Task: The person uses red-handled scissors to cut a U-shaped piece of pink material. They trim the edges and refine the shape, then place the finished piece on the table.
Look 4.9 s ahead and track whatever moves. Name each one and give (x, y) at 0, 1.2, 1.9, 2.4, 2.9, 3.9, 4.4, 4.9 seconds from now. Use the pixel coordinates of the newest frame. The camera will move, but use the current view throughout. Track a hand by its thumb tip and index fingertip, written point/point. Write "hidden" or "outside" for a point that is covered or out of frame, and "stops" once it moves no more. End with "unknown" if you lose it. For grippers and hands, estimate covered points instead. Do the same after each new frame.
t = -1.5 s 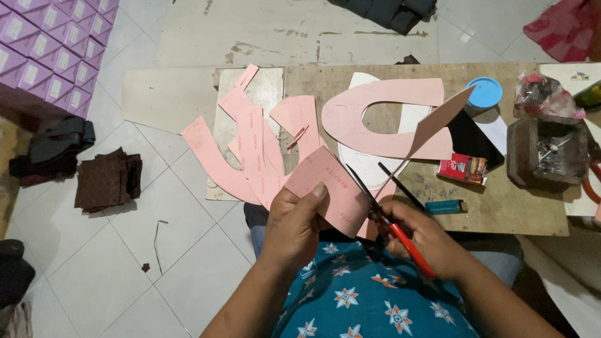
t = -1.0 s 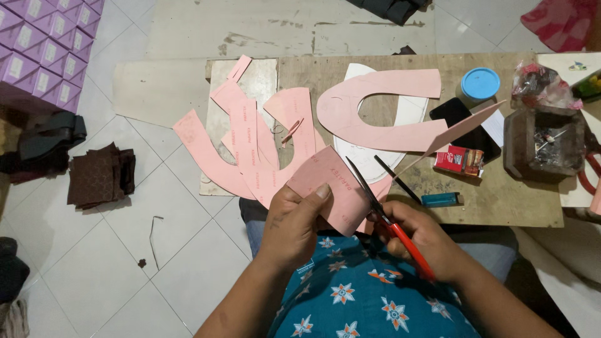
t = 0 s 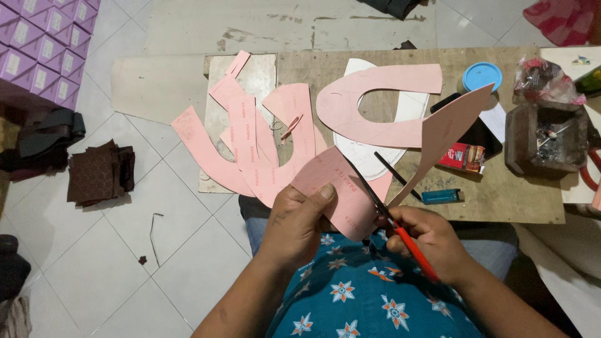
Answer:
red-handled scissors: (386, 214) (388, 213) (387, 213) (413, 184) (383, 196) (385, 216) stops
U-shaped pink sheet: (349, 205) (351, 207) (353, 209) (382, 235) (354, 211) (359, 224) stops
left hand: (327, 187)/(345, 179) (326, 189)/(340, 184) (330, 185)/(337, 195) (351, 205)/(358, 200) (326, 184)/(333, 171) (333, 195)/(343, 194) (335, 198)/(345, 197) (335, 197)/(347, 190)
right hand: (387, 248)/(380, 220) (387, 242)/(381, 221) (387, 241)/(384, 225) (408, 212)/(400, 189) (381, 223)/(377, 198) (375, 238)/(371, 218) stops

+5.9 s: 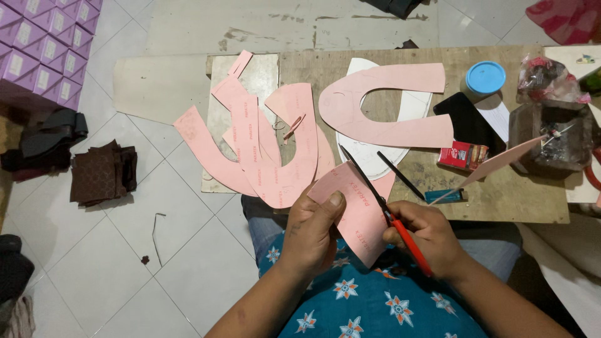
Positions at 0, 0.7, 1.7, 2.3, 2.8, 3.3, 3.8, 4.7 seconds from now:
red-handled scissors: (389, 213) (391, 209) (395, 181) (407, 175) (432, 140) (443, 142) (465, 133) (456, 133)
U-shaped pink sheet: (362, 225) (370, 229) (362, 208) (364, 216) (352, 227) (353, 220) (358, 222) (360, 232)
left hand: (337, 194)/(350, 183) (343, 195)/(355, 183) (323, 181)/(332, 172) (314, 163)/(311, 143) (295, 149)/(298, 131) (297, 150)/(300, 132) (304, 152)/(314, 144) (296, 143)/(304, 141)
right hand: (383, 234)/(378, 219) (383, 224)/(378, 214) (388, 209)/(378, 181) (384, 196)/(388, 173) (402, 161)/(416, 148) (406, 164)/(416, 140) (427, 158)/(422, 137) (421, 153)/(415, 138)

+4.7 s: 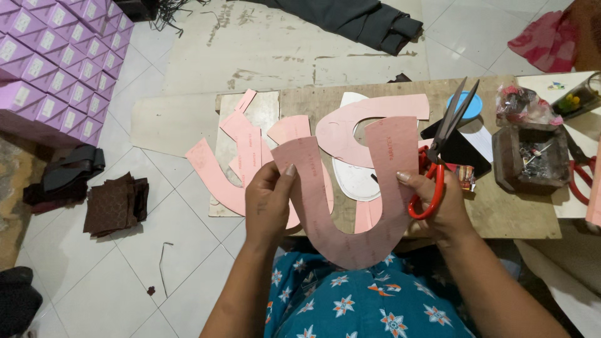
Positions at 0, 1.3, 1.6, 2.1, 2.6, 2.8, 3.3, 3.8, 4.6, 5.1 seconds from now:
red-handled scissors: (435, 158) (381, 204) (367, 210) (365, 208) (367, 208) (367, 208) (367, 210) (367, 210) (372, 214) (371, 214)
U-shaped pink sheet: (352, 250) (263, 37) (266, 32) (261, 39) (260, 46) (261, 46) (263, 47) (271, 48) (301, 60) (305, 62)
left hand: (290, 169)/(298, 168) (306, 184)/(300, 157) (303, 179)/(299, 149) (303, 179)/(297, 153) (305, 185)/(297, 156) (307, 185)/(297, 156) (307, 186)/(298, 157) (309, 188)/(305, 164) (322, 196)/(318, 166) (321, 198)/(318, 171)
right hand: (404, 176)/(400, 163) (370, 231)/(366, 202) (364, 234)/(357, 212) (367, 233)/(357, 215) (370, 235)/(360, 217) (371, 233)/(362, 219) (370, 232)/(359, 218) (369, 235)/(361, 221) (367, 229)/(362, 223) (366, 230)/(363, 225)

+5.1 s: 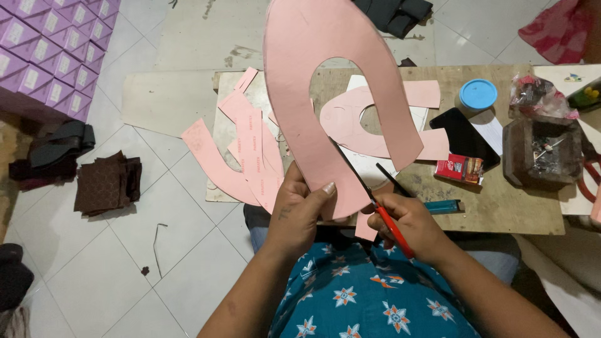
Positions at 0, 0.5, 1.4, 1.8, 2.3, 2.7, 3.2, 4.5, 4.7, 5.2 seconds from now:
red-handled scissors: (376, 204) (380, 197) (380, 198) (380, 197) (441, 113) (455, 165) (395, 183) (379, 204) stops
U-shaped pink sheet: (316, 37) (217, 3) (242, 5) (240, 12) (432, 211) (407, 203) (364, 203) (352, 209) stops
left hand: (327, 186)/(324, 158) (300, 166)/(292, 145) (306, 168)/(291, 141) (307, 169)/(293, 143) (287, 184)/(309, 167) (270, 160)/(252, 128) (304, 169)/(306, 152) (322, 181)/(330, 174) (325, 179)/(331, 178) (327, 186)/(335, 181)
right hand: (370, 220)/(367, 215) (381, 219)/(370, 206) (383, 227)/(377, 209) (382, 224)/(381, 212) (438, 174)/(402, 169) (424, 196)/(418, 174) (388, 212)/(391, 186) (375, 231)/(382, 223) (376, 233)/(385, 224) (376, 231)/(388, 229)

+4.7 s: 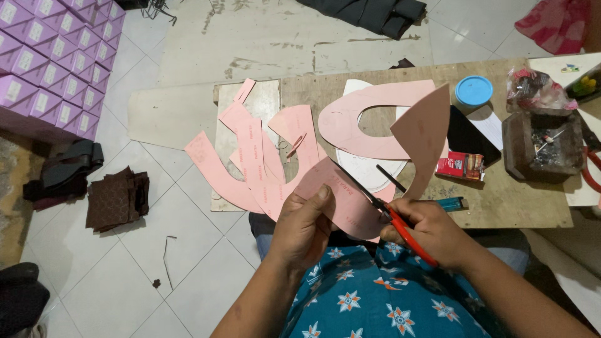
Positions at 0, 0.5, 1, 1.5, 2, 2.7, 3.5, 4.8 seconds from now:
red-handled scissors: (382, 207) (381, 206) (381, 206) (424, 171) (427, 160) (450, 78) (437, 52) (395, 126)
U-shaped pink sheet: (354, 213) (355, 213) (355, 213) (361, 218) (374, 230) (351, 178) (342, 144) (319, 95)
left hand: (325, 185)/(330, 183) (327, 191)/(335, 186) (329, 190)/(342, 181) (280, 160)/(285, 150) (297, 154)/(294, 135) (302, 80)/(302, 64) (305, 114)/(308, 105) (320, 154)/(318, 164)
right hand: (379, 236)/(388, 226) (379, 233)/(392, 231) (379, 232)/(391, 230) (419, 191)/(414, 173) (403, 188)/(402, 180) (417, 111)/(410, 89) (403, 75)/(394, 59) (371, 138)/(373, 129)

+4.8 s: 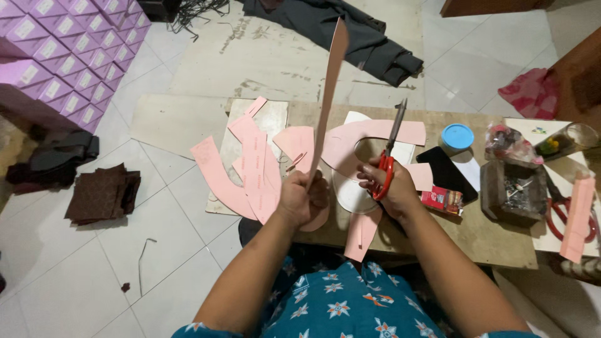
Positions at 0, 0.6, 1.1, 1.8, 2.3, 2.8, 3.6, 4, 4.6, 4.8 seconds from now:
red-handled scissors: (386, 155) (378, 157) (374, 170) (389, 164) (370, 174) (370, 175) (371, 177) (372, 176) (376, 179) (377, 178)
U-shaped pink sheet: (325, 117) (317, 192) (324, 176) (323, 180) (324, 180) (323, 180) (323, 182) (323, 183) (347, 193) (351, 195)
left hand: (318, 169)/(315, 177) (342, 194)/(340, 205) (308, 174)/(321, 180) (309, 181)/(317, 170) (305, 183)/(312, 170) (306, 181)/(311, 170) (305, 184)/(312, 175) (306, 184)/(312, 171) (330, 201)/(343, 197) (333, 201)/(346, 199)
right hand: (364, 162)/(367, 155) (351, 175)/(358, 166) (350, 182)/(358, 172) (375, 167)/(370, 166) (367, 179)/(362, 191) (365, 184)/(358, 187) (375, 185)/(368, 198) (376, 186)/(372, 201) (382, 191)/(365, 209) (387, 189)/(362, 210)

